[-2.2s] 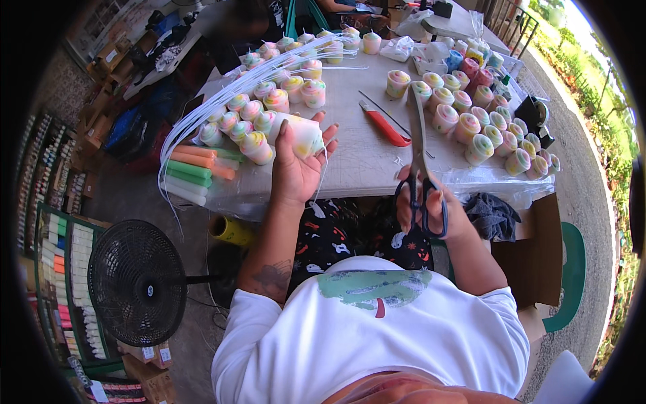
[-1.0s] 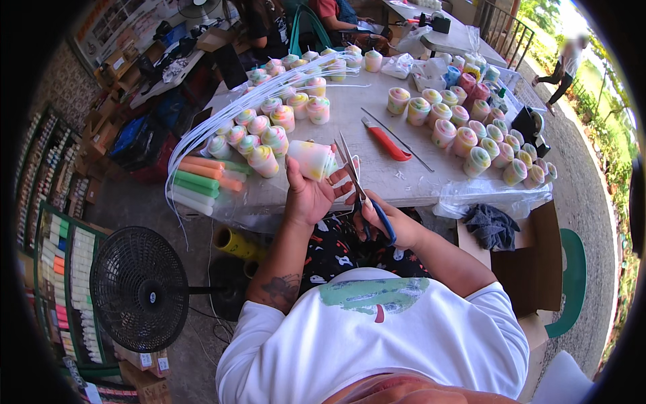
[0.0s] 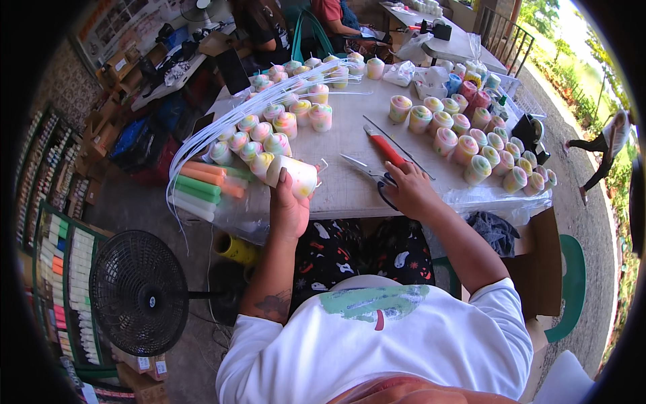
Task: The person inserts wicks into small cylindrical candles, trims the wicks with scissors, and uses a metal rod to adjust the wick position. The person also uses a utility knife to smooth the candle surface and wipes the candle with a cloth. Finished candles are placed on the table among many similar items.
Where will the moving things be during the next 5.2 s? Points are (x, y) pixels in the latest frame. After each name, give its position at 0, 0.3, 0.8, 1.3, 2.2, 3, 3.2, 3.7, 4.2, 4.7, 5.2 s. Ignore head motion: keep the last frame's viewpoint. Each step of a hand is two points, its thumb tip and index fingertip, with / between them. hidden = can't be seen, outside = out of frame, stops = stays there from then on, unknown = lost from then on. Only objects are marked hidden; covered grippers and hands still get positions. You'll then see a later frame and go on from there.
pastel swirl candle: (293, 176) (308, 181) (306, 131) stops
pastel swirl candle: (400, 109) (400, 109) (400, 109) (400, 109) (400, 109) (400, 109) (393, 108) (362, 132) (337, 168) (343, 171) (348, 173)
white wick strand: (323, 167) (315, 174) (300, 189) (338, 175) (332, 218) (493, 196) (496, 172) (416, 178) (378, 185) (375, 190) (381, 193)
left hand: (275, 172)/(294, 159) (288, 176)/(311, 163) (291, 213)/(280, 179) (342, 202)/(325, 156) (286, 222)/(299, 205) (394, 144)/(389, 116) (398, 118)/(388, 89) (343, 116)/(360, 117) (307, 158)/(339, 154) (326, 168)/(342, 156) (334, 170)/(344, 156)
right hand: (383, 191)/(384, 162) (319, 209)/(309, 158) (301, 134)/(316, 131) (342, 208)/(333, 216) (401, 222)/(369, 233) (509, 176)/(498, 161) (498, 176)/(493, 163) (431, 187)/(431, 179) (395, 200)/(397, 190) (385, 201)/(385, 188) (393, 202)/(393, 193)

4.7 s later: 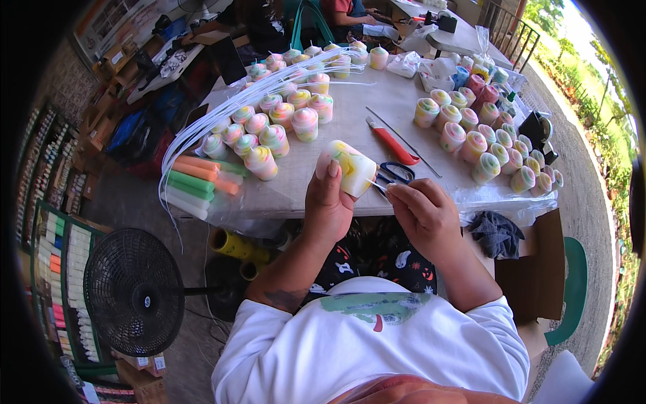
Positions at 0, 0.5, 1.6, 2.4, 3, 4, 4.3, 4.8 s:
pastel swirl candle: (347, 168) (353, 170) (382, 187) (382, 193) (385, 202) (380, 191) (362, 184) (360, 185)
white wick strand: (382, 189) (388, 193) (316, 151) (325, 172) (329, 166) (410, 179) (396, 191) (388, 195)
left hand: (328, 163)/(346, 150) (337, 166)/(347, 151) (290, 140)/(306, 125) (336, 164)/(376, 156) (349, 165)/(382, 162) (342, 171)/(373, 164) (328, 163)/(355, 155) (321, 160)/(349, 156)
right hand: (392, 201)/(393, 188) (400, 203)/(401, 193) (383, 218)/(399, 171) (389, 226)/(407, 174) (395, 218)/(393, 197) (380, 226)/(421, 174) (402, 206)/(405, 188) (399, 198)/(395, 193)

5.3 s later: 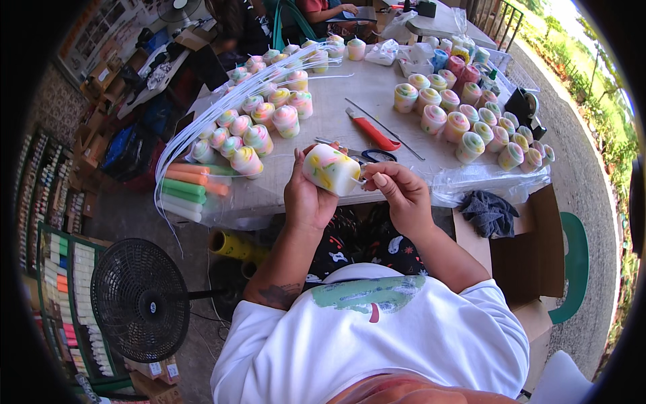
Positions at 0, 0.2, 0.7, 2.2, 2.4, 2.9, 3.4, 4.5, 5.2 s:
white wick strand: (361, 182) (362, 176) (360, 181) (366, 177) (366, 177) (366, 175) (366, 174) (365, 175) (284, 170)

